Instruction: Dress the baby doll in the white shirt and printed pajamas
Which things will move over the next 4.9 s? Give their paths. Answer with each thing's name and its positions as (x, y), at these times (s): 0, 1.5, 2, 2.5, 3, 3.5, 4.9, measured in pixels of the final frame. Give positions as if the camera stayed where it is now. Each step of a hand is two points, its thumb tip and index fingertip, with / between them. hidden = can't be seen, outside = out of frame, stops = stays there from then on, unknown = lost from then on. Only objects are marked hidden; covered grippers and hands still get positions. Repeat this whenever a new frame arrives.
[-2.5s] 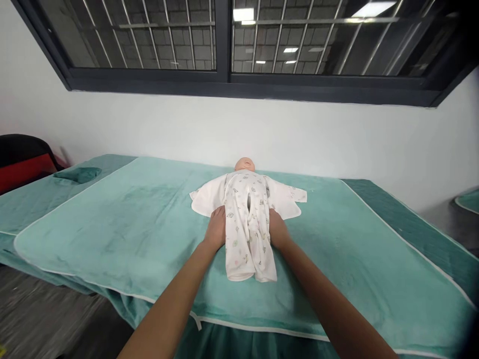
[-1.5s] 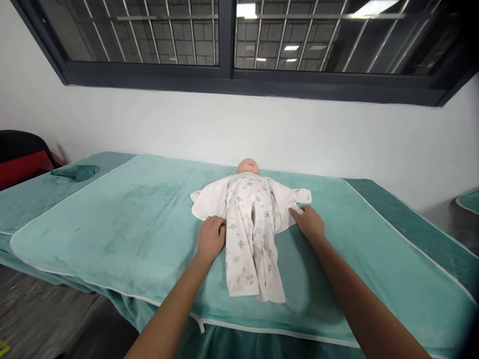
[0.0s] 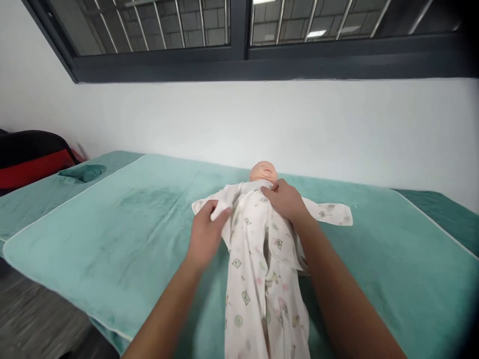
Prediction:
white printed baby shirt: (256, 206) (264, 217) stops
left hand: (228, 208)/(229, 211) (265, 177)/(265, 177) (266, 175)/(266, 178) (267, 174)/(267, 179) (262, 181)/(265, 177) (263, 185)/(267, 186) (268, 180)/(261, 181)
right hand: (263, 188)/(273, 192) (274, 176)/(272, 178) (270, 179)/(270, 181) (266, 184)/(264, 184) (266, 183)/(268, 184) (270, 194)/(279, 200) (269, 189)/(273, 193)

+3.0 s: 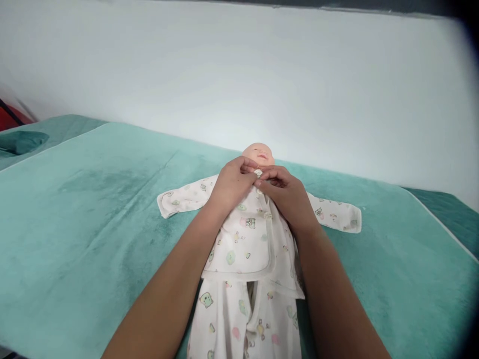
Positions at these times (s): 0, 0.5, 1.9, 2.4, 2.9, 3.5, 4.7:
left hand: (254, 176)/(259, 169) (255, 182)/(261, 183) (263, 176)/(253, 175) (254, 171)/(260, 177) (251, 177)/(257, 179) (260, 186)/(257, 192) (260, 184)/(255, 200)
right hand: (260, 180)/(261, 181) (264, 197)/(275, 206) (263, 190)/(268, 195) (265, 190)/(270, 195) (266, 183)/(269, 192) (265, 181)/(268, 189) (262, 195)/(263, 189)

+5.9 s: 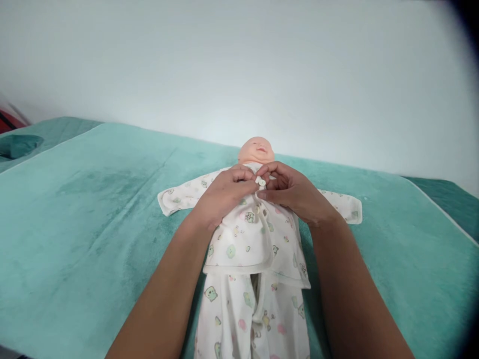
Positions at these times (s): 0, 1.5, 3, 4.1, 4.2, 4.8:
white printed baby shirt: (255, 219) (244, 219) (256, 224) stops
left hand: (257, 186)/(260, 190) (255, 208)/(256, 212) (269, 215)/(267, 212) (274, 217)/(264, 208) (274, 216)/(263, 209) (264, 220)/(258, 207)
right hand: (259, 193)/(259, 178) (272, 228)/(274, 230) (278, 197)/(279, 228) (270, 225)/(270, 209) (268, 227)/(270, 209) (268, 226)/(264, 206)

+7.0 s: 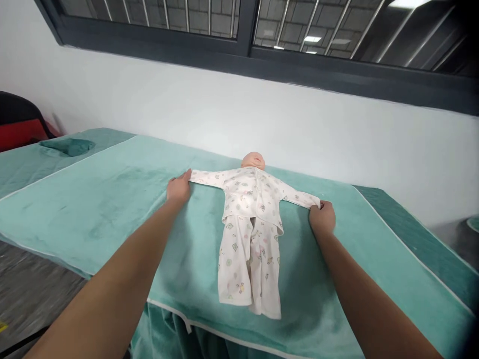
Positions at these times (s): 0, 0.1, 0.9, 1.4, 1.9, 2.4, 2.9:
left hand: (184, 182)/(190, 170) (184, 182)/(189, 171) (186, 197)/(178, 188) (190, 213)/(181, 201) (190, 214)/(183, 202) stops
right hand: (315, 206)/(319, 202) (319, 206)/(322, 202) (283, 256)/(282, 242) (250, 220)/(240, 215) (240, 265)/(234, 254) (238, 306)/(224, 302) (224, 293)/(224, 295)

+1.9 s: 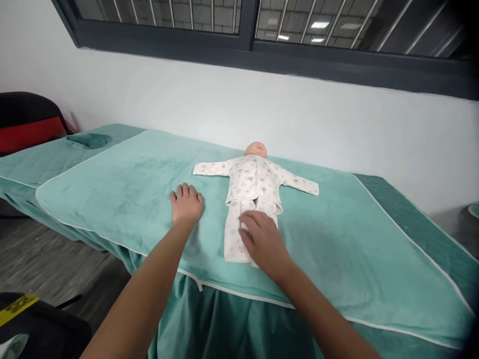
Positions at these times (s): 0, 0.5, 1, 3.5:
printed pajama pants: (249, 230) (249, 230) (249, 230) (251, 218)
left hand: (200, 195)/(193, 186) (200, 195)/(194, 185) (200, 195)/(195, 185) (235, 231)/(236, 220)
right hand: (243, 230)/(238, 222) (241, 259)/(231, 255) (230, 251)/(230, 252) (265, 249)/(269, 229)

